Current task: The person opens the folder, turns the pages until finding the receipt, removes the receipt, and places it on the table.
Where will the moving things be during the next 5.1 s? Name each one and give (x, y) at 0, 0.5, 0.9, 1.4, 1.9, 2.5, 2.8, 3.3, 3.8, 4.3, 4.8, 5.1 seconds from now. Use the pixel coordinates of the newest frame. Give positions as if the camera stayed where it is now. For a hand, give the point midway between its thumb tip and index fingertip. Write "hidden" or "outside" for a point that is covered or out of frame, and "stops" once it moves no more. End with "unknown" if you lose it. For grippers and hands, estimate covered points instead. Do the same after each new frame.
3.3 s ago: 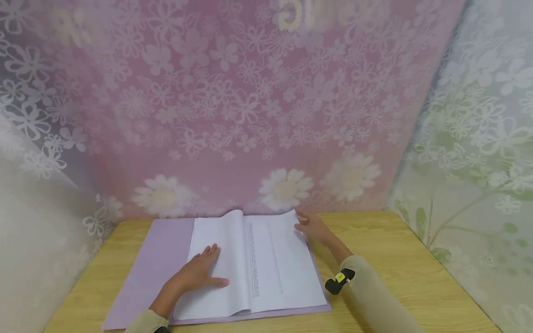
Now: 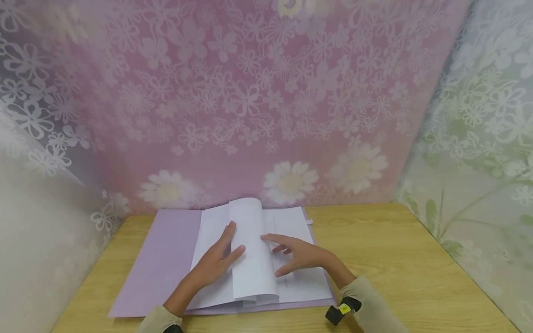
white printed page: (252, 250) (248, 250) (240, 252) (231, 256) (226, 257) (220, 257) stops
left hand: (244, 234) (244, 236) (244, 242) (244, 243) (244, 246) (238, 252) (237, 253) unknown
right hand: (273, 254) (271, 255) (271, 259) (268, 263) (268, 257) (303, 223) (307, 224) (308, 227) (307, 219) (308, 212) (301, 225) (296, 233)

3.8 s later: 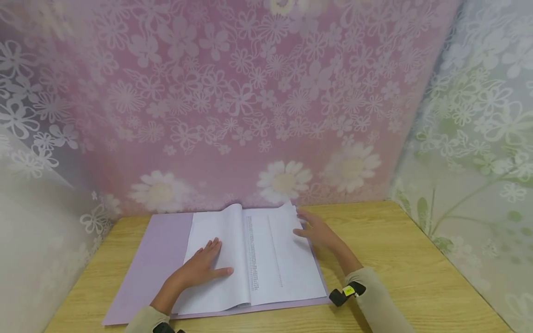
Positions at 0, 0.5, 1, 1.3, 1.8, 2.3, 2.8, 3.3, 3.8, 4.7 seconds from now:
white printed page: (280, 254) (280, 252) (279, 252) (277, 254) (276, 250) (268, 251) (259, 252) (252, 252) (244, 250) (218, 256)
left hand: (232, 254) (232, 254) (232, 254) (231, 254) (231, 253) (230, 242) (240, 235) (243, 239) (242, 240) (238, 240)
right hand: (301, 219) (302, 211) (296, 224) (290, 232) (285, 242) (278, 249) (273, 253) (267, 252) (264, 249) (253, 262)

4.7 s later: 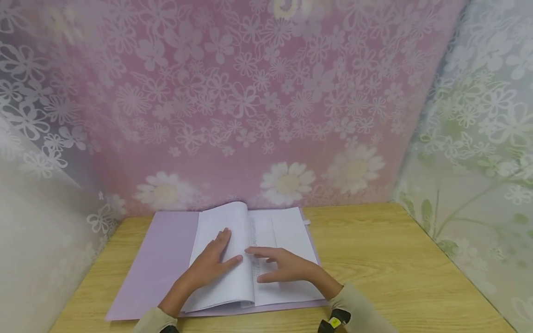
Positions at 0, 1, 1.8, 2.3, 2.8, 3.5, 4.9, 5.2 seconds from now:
left hand: (241, 241) (239, 250) (239, 252) (239, 251) (239, 252) (238, 252) (236, 243) (236, 239)
right hand: (256, 263) (284, 227) (306, 226) (304, 226) (304, 223) (302, 213) (292, 233) (285, 241)

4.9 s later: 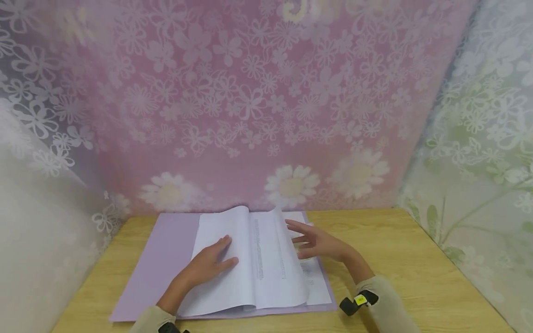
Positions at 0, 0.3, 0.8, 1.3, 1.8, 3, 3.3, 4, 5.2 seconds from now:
white printed page: (281, 259) (281, 254) (267, 253) (254, 255) (244, 254) (223, 259) stops
left hand: (240, 246) (240, 241) (247, 235) (245, 235) (245, 239) (243, 247) (242, 250) unknown
right hand: (296, 237) (289, 244) (281, 254) (276, 259) (272, 262) (263, 270) (263, 268) (299, 236) (300, 239)

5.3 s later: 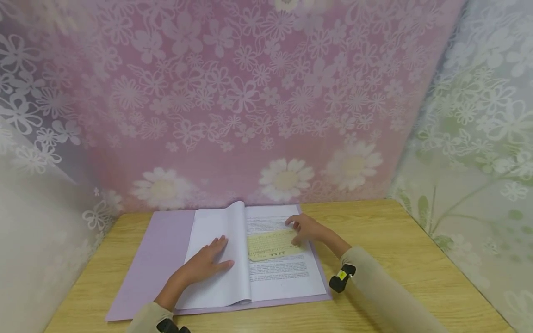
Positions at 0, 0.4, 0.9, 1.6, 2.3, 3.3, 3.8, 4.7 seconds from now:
yellow paper receipt: (276, 245) (276, 244) (276, 242) (275, 237) (302, 212) (341, 221) (340, 224) (339, 225)
right hand: (295, 233) (297, 234) (298, 235) (293, 222) (324, 198) (362, 210) (359, 212) (358, 214)

